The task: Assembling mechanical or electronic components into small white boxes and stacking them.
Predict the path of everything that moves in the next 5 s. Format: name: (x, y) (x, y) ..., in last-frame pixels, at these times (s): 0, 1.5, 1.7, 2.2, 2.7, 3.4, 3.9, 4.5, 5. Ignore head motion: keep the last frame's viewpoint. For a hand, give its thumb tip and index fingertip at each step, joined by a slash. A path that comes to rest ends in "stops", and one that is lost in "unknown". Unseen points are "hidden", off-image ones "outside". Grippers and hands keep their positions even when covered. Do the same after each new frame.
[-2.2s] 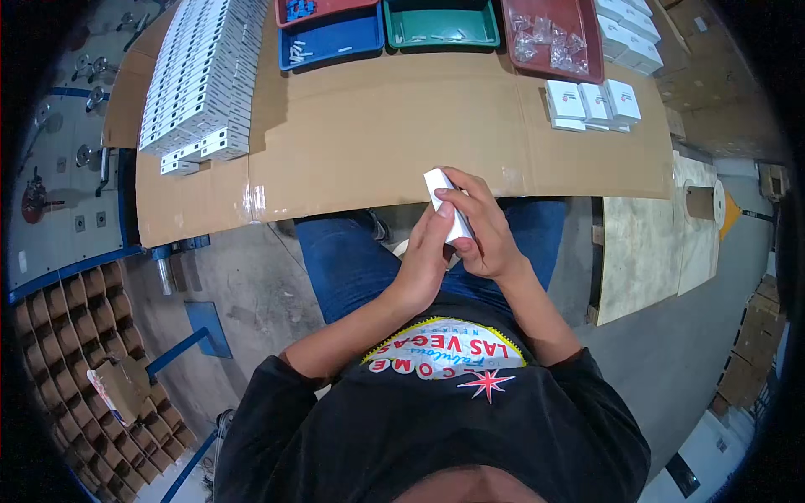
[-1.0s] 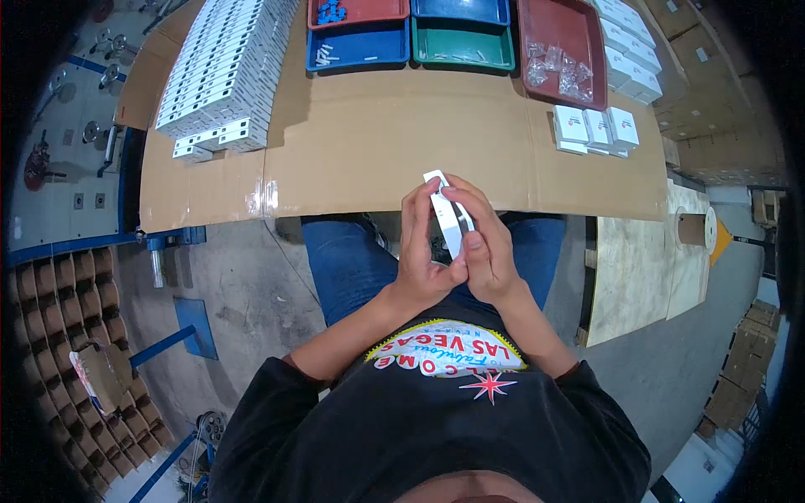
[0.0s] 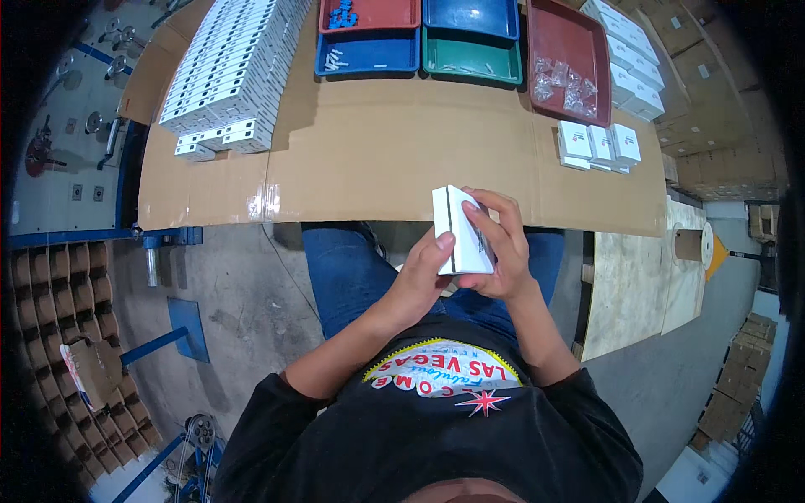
white plastic box base: (444, 228) (423, 239) (425, 244) (433, 242) (422, 202) (432, 226) (440, 220) (415, 192) (398, 169)
white square box lid: (469, 234) (431, 239) (434, 242) (444, 242) (435, 213) (447, 226) (459, 229) (487, 174) (469, 169)
left hand: (445, 228)/(472, 225) (438, 290)/(412, 194) (445, 285)/(419, 199) (448, 282)/(421, 202) (396, 201)/(428, 184) (409, 181)/(461, 197) (426, 195)/(469, 197) (388, 180)/(405, 165) (404, 187)/(376, 153)
right hand: (450, 288)/(464, 204) (425, 237)/(423, 201) (433, 236)/(430, 203) (448, 229)/(438, 204) (422, 250)/(450, 178) (432, 255)/(442, 188) (437, 269)/(446, 193) (491, 180)/(493, 164) (478, 167)/(482, 148)

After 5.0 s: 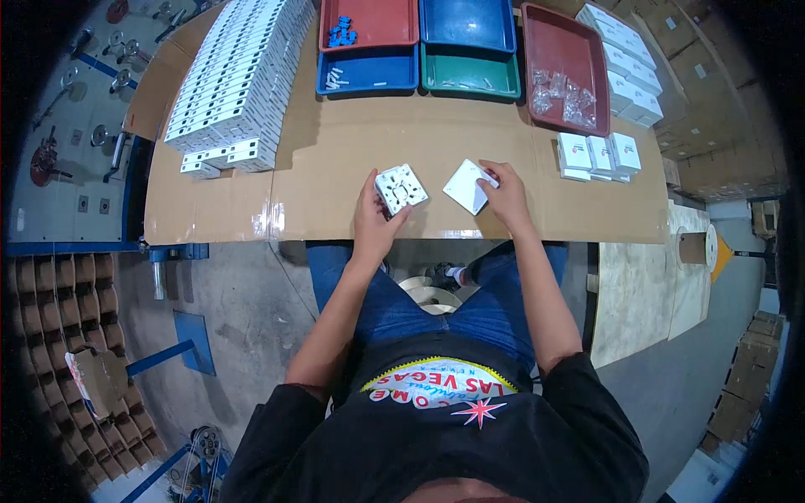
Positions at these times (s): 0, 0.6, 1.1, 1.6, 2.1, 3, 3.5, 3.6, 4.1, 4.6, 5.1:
small clear plastic bag: hidden hidden hidden (574, 104) (572, 93) (462, 205) (420, 245) (418, 240) (412, 208) (441, 195) (427, 207)
left hand: (407, 205)/(378, 172) (409, 204)/(376, 163) (395, 204)/(366, 168) (386, 205)/(367, 175) (388, 194)/(376, 173) (446, 200)/(449, 191) (425, 230)/(419, 228) (424, 228)/(417, 223) (429, 207)/(413, 188) (450, 203)/(439, 175) (448, 206)/(444, 179)
right hand: (479, 183)/(483, 164) (526, 149)/(528, 139) (593, 104)/(594, 101) (580, 95)/(581, 85) (566, 92)/(575, 91) (475, 202)/(475, 200) (503, 98)/(505, 95) (497, 82)/(499, 77) (483, 80)/(481, 73) (456, 186)/(458, 179) (447, 206)/(441, 196)

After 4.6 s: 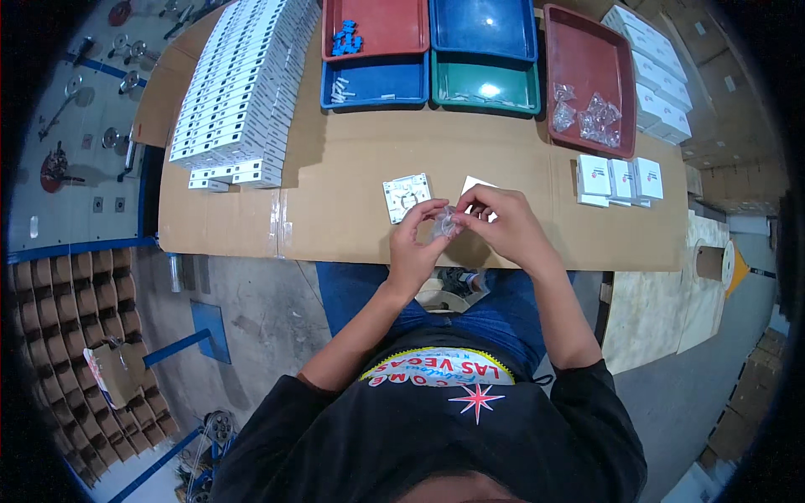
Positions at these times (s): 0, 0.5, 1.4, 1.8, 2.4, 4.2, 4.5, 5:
small clear plastic bag: (444, 225) (429, 237) (370, 226) (373, 226) (377, 237) (378, 228) (377, 227) (365, 211)
small white wall plug: hidden hidden hidden hidden hidden hidden (370, 84) (377, 105)
left hand: (454, 231)/(444, 201) (451, 235)/(449, 205) (380, 221)/(375, 209) (379, 218)/(379, 213) (388, 233)/(374, 223) (381, 227)/(376, 219) (380, 223)/(374, 216) (369, 209)/(366, 198)
right hand: (459, 220)/(463, 212) (449, 240)/(444, 228) (387, 90)/(384, 86) (367, 98)/(362, 94) (362, 95)/(355, 96) (368, 97)/(366, 92) (376, 91)/(372, 85) (384, 106)/(384, 101)

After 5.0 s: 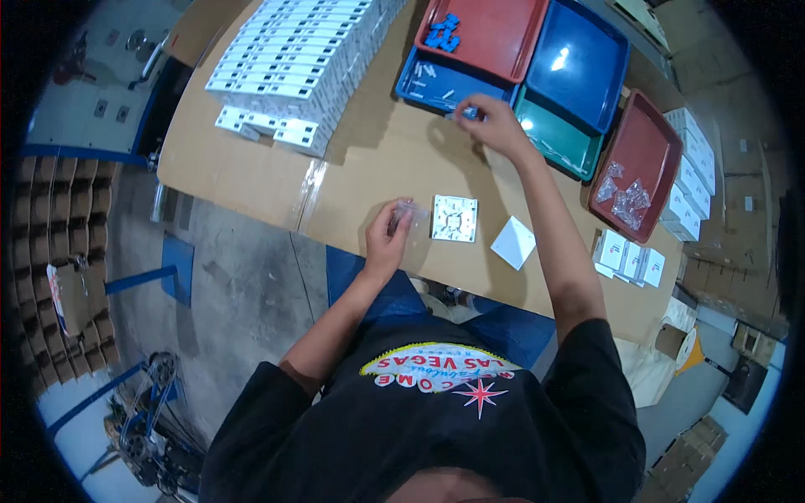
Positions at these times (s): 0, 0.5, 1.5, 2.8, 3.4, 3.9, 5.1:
small clear plastic bag: (402, 215) (439, 217) (405, 210) (430, 216) (407, 215) (407, 213) (445, 232)
small white wall plug: (450, 116) (448, 214) hidden hidden hidden hidden hidden
left hand: (408, 215)/(406, 202) (444, 219)/(443, 205) (417, 212)/(407, 198) (431, 219)/(431, 198) (414, 216)/(414, 204) (412, 213)/(413, 202) (458, 239)/(452, 213)
right hand: (458, 120)/(458, 114) (460, 219)/(460, 210) (461, 104)/(458, 98) (442, 220)/(437, 211) (565, 154)/(564, 149) (560, 156)/(558, 153) (463, 233)/(460, 225)

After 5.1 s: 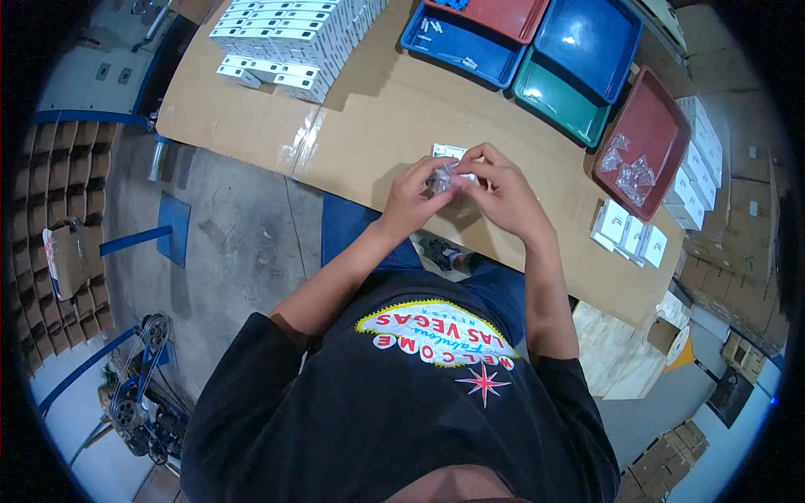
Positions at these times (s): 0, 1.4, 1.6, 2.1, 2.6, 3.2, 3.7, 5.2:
small clear plastic bag: (444, 180) (402, 172) (405, 171) (425, 164) (480, 190) (487, 225) (494, 233) (503, 196)
small metal screw: hidden hidden (523, 80) (522, 122) (502, 182) hidden hidden hidden
left hand: (457, 188)/(452, 162) (409, 177)/(399, 155) (410, 177)/(401, 156) (437, 172)/(422, 145) (481, 206)/(475, 171) (495, 232)/(496, 206) (481, 226)/(491, 222) (493, 193)/(495, 183)
right hand: (462, 181)/(459, 173) (528, 89)/(531, 88) (522, 84)/(529, 86) (522, 128)/(522, 116) (509, 187)/(517, 178) (504, 235)/(508, 223) (517, 246)/(520, 241) (518, 208)/(516, 198)

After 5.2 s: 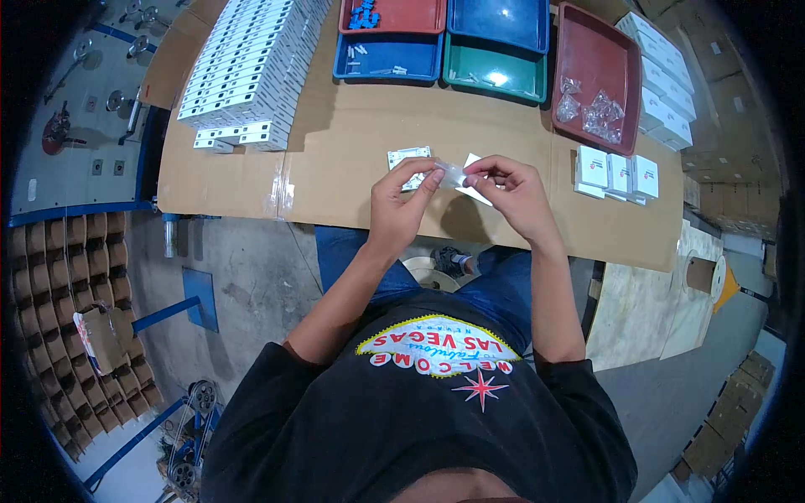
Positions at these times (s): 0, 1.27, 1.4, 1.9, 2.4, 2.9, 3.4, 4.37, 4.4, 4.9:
small clear plastic bag: (452, 175) (444, 203) (446, 211) (443, 236) (435, 230) (418, 174) (421, 172) (416, 172) stops
left hand: (439, 176)/(440, 166) (433, 196)/(432, 192) (438, 202)/(438, 195) (438, 219)/(438, 212) (427, 225)/(426, 209) (404, 174)/(407, 166) (409, 170)/(412, 162) (409, 174)/(409, 165) stops
right hand: (470, 181)/(466, 173) (456, 207)/(457, 199) (455, 206)/(456, 200) (450, 222)/(452, 220) (446, 218)/(439, 210) (435, 184)/(434, 169) (438, 176)/(433, 168) (429, 175)/(427, 171) stops

